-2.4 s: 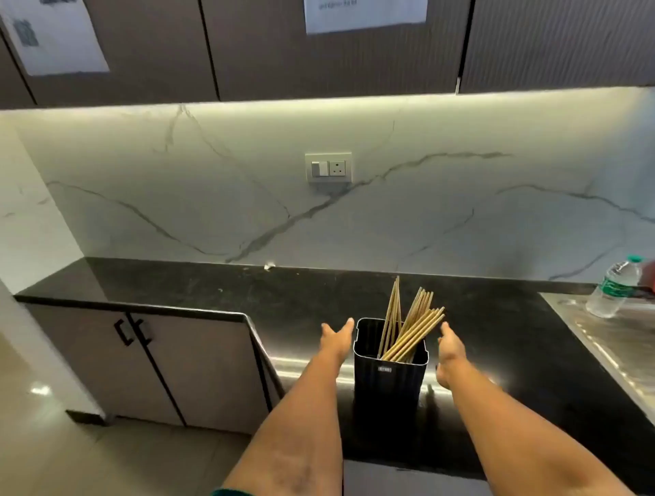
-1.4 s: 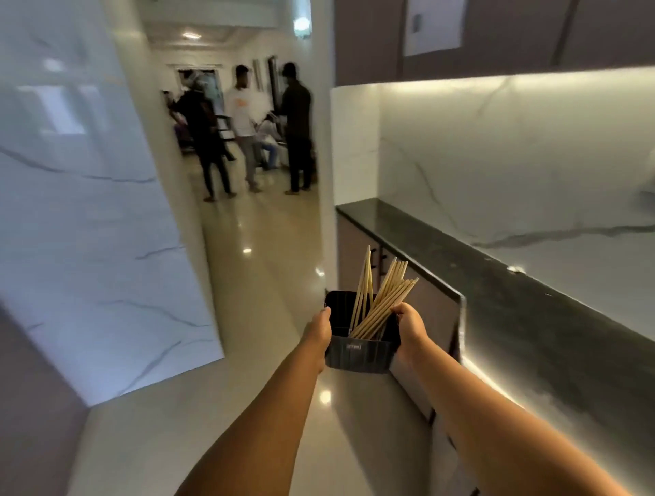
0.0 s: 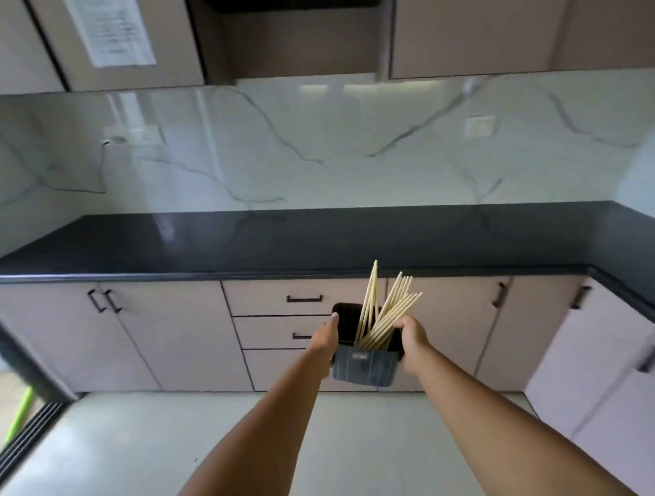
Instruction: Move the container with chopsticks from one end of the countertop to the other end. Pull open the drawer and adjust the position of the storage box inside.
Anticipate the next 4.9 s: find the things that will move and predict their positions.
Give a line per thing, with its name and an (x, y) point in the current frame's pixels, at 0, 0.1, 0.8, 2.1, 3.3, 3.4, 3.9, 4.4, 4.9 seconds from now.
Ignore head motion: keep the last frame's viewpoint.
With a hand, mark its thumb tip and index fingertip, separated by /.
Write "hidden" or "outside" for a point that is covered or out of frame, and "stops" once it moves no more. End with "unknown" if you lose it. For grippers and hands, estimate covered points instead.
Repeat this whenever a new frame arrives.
dark ribbed container: (366, 348) (354, 332) (304, 251) (311, 236) stops
drawer with black handle: (292, 331) (292, 331) (292, 331) (292, 331) (292, 331) (292, 331) (308, 320) (309, 325) (306, 354)
left hand: (337, 314)/(333, 330) (322, 301)/(320, 318) (283, 229)/(284, 242) (294, 217)/(289, 216) (303, 282)/(304, 281) (298, 302)/(303, 298) (293, 304)/(297, 302) (284, 332)/(294, 331) (274, 413)/(281, 410)
right hand: (394, 327)/(384, 324) (375, 309)/(369, 308) (318, 230)/(315, 232) (324, 214)/(326, 213) (305, 285)/(304, 282) (309, 299)/(308, 295) (311, 303)/(311, 299) (308, 331)/(307, 330) (299, 416)/(294, 415)

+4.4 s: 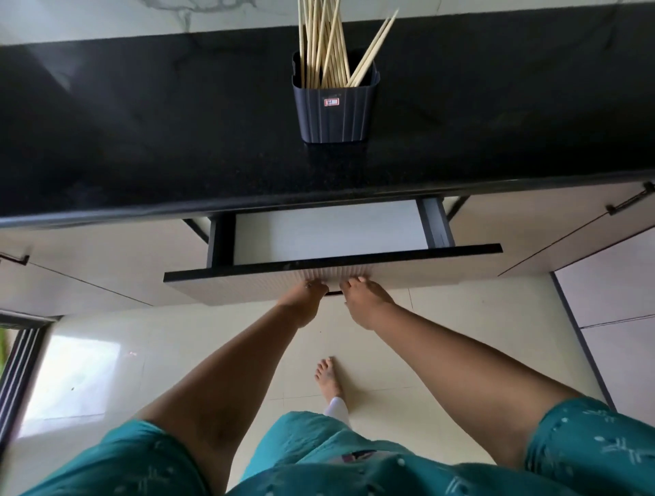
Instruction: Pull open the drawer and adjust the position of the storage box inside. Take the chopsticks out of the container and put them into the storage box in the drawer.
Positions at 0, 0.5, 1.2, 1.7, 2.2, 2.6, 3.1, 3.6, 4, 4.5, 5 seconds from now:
drawer with black handle: (333, 251) (339, 304) (344, 330) (341, 324) stops
white slotted storage box: hidden (335, 312) (335, 312) (333, 301) (333, 281) (337, 316) stops
bunch of wooden chopsticks: (372, 51) (372, 51) (372, 51) (372, 51) (372, 51) (372, 51) (372, 51) (370, 52) (374, 58) (385, 29) (300, 107)
left hand: (312, 296)/(325, 287) (333, 449)/(336, 430) outside (294, 318)/(268, 295) (276, 290)/(274, 295) (271, 337)/(274, 345) (286, 237)/(281, 232) (331, 60)/(327, 42) (338, 69)/(334, 52) (340, 64)/(332, 43) (344, 112)/(360, 97)
right hand: (351, 295)/(345, 287) (370, 449)/(357, 435) outside (387, 298)/(389, 290) (389, 299)/(388, 277) (400, 321)/(394, 300) (383, 232)/(391, 227) (366, 42)/(375, 67) (366, 37)/(374, 51) outside/(383, 1) (331, 137)/(333, 76)

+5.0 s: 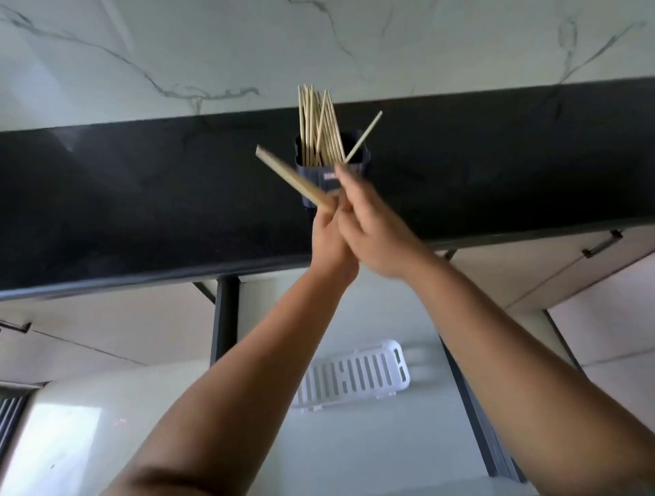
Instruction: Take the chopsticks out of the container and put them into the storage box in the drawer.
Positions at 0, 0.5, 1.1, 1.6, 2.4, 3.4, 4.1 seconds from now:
bunch of wooden chopsticks: (307, 188) (330, 360) (334, 390) (337, 394) (332, 396) (336, 396) (342, 394)
left hand: (348, 195)/(361, 183) (285, 357)/(288, 348) (284, 397)/(286, 402) (285, 388)/(286, 396) (285, 374)/(285, 380) (285, 372)/(287, 387) (331, 243)/(325, 238)
right hand: (337, 216)/(337, 168) (388, 371)/(374, 355) (394, 376)/(378, 370) (386, 378)/(368, 372) (348, 385)/(339, 377) (314, 395)/(309, 393) (336, 246)/(343, 255)

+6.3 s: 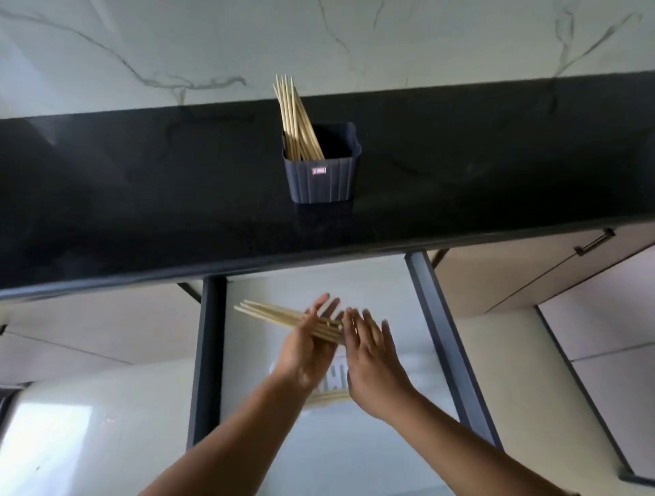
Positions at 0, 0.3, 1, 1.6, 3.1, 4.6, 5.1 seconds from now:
bunch of wooden chopsticks: (295, 320) (325, 375) (322, 374) (334, 385) hidden hidden hidden
bunch of wooden chopsticks: hidden hidden hidden hidden hidden (312, 377) (325, 379)
right hand: (357, 361)/(349, 315) (373, 387)/(359, 370) (377, 377)/(355, 359) (373, 382)/(351, 365) (326, 127)/(321, 129) (342, 394)/(353, 379) (384, 384)/(367, 368)

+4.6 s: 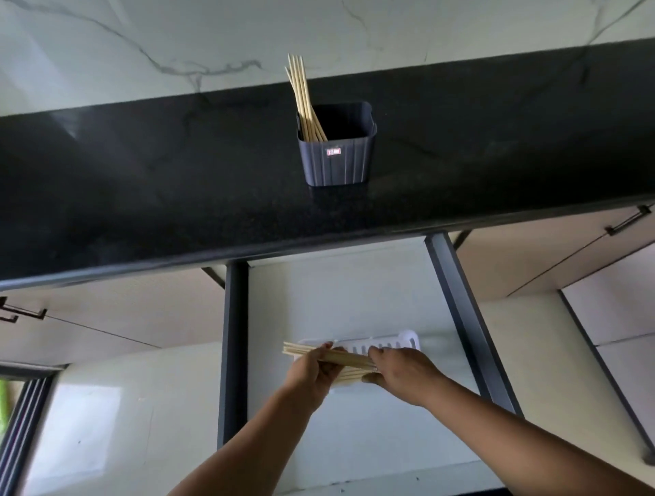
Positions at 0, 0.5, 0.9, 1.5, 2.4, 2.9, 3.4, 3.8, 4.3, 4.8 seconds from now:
bunch of wooden chopsticks: (336, 357) (348, 359) (347, 355) (354, 354) (355, 350) (355, 353) hidden hidden hidden hidden
bunch of wooden chopsticks: hidden hidden hidden hidden hidden hidden hidden hidden (310, 94) (340, 73)
left hand: (331, 352)/(337, 349) (295, 346)/(287, 344) (293, 365)/(299, 355) (350, 376)/(334, 348) (344, 389)/(335, 374) (356, 382)/(340, 357) (343, 201)/(333, 192) (295, 121)/(295, 111) (298, 130)/(295, 113) (305, 122)/(284, 97)
right hand: (366, 373)/(376, 358) (406, 364)/(389, 349) (395, 349)/(378, 339) (389, 344)/(370, 335) (381, 371)/(387, 377) (367, 361)/(381, 355) (350, 190)/(346, 187) (323, 114)/(326, 116) (313, 129)/(320, 127) (328, 96)/(330, 96)

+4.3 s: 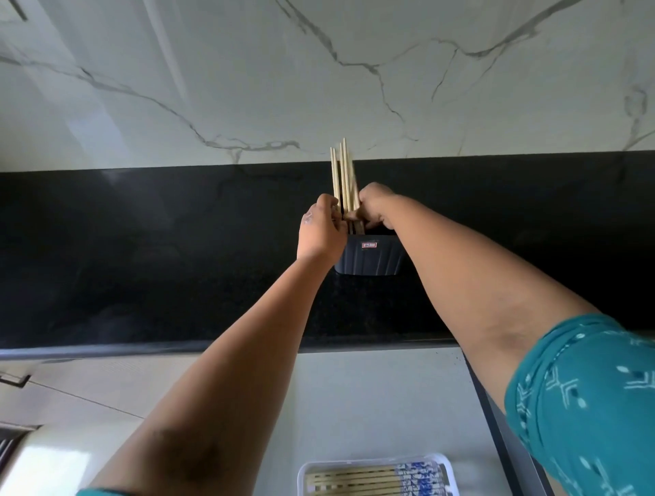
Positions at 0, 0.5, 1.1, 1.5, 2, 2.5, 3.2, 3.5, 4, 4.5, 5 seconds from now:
bunch of wooden chopsticks: (349, 184) (384, 170) (364, 362) outside (361, 490) (366, 488) (373, 490) hidden hidden hidden hidden
left hand: (334, 222)/(332, 204) (343, 217)/(324, 190) (345, 354)/(354, 345) (291, 467)/(306, 473) (294, 462)/(299, 463) outside/(336, 467) outside/(348, 467) (378, 431)/(367, 415) (341, 215)/(337, 213) (346, 193)/(339, 196) (349, 201)/(348, 205)
right hand: (348, 218)/(355, 215) (368, 190)/(370, 190) (384, 403)/(379, 386) outside outside/(403, 484) (416, 488)/(392, 461) (391, 486)/(399, 482) (380, 439)/(382, 432) (354, 220)/(362, 208) (341, 213)/(358, 208) (349, 221)/(353, 216)

